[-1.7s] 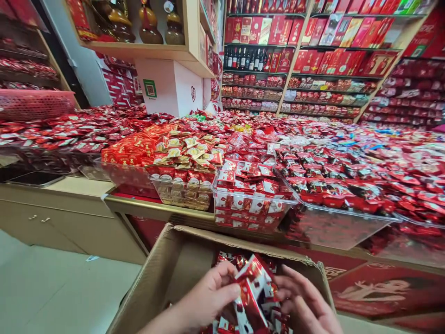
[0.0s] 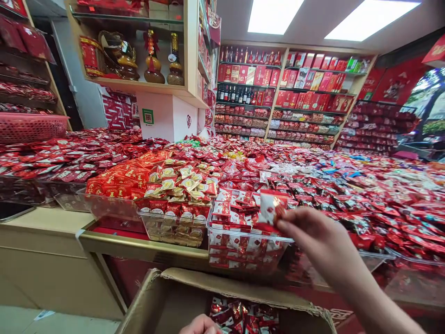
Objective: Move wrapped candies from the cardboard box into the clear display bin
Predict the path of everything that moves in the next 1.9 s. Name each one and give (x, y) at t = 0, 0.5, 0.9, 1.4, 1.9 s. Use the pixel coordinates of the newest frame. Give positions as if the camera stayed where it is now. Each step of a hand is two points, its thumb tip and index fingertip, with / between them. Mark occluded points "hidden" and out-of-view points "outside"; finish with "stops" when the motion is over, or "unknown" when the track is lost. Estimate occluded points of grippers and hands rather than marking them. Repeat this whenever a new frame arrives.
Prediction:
red and white wrapped candy: (272, 210) (238, 212) (235, 213) hidden hidden
red and white wrapped candy: hidden hidden hidden (241, 308) (250, 308)
right hand: (273, 229)/(276, 228) (243, 217)/(243, 218) (244, 212)/(245, 214) (249, 319)/(245, 306) (273, 325)/(260, 316)

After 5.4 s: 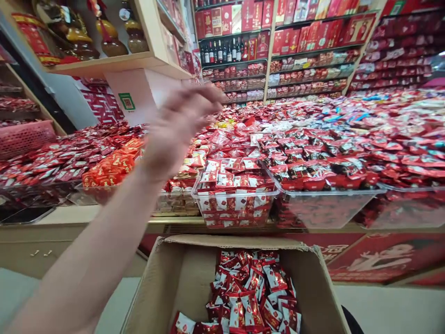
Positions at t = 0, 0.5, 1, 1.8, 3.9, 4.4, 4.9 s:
red and white wrapped candy: hidden hidden hidden (246, 274) (262, 179) stops

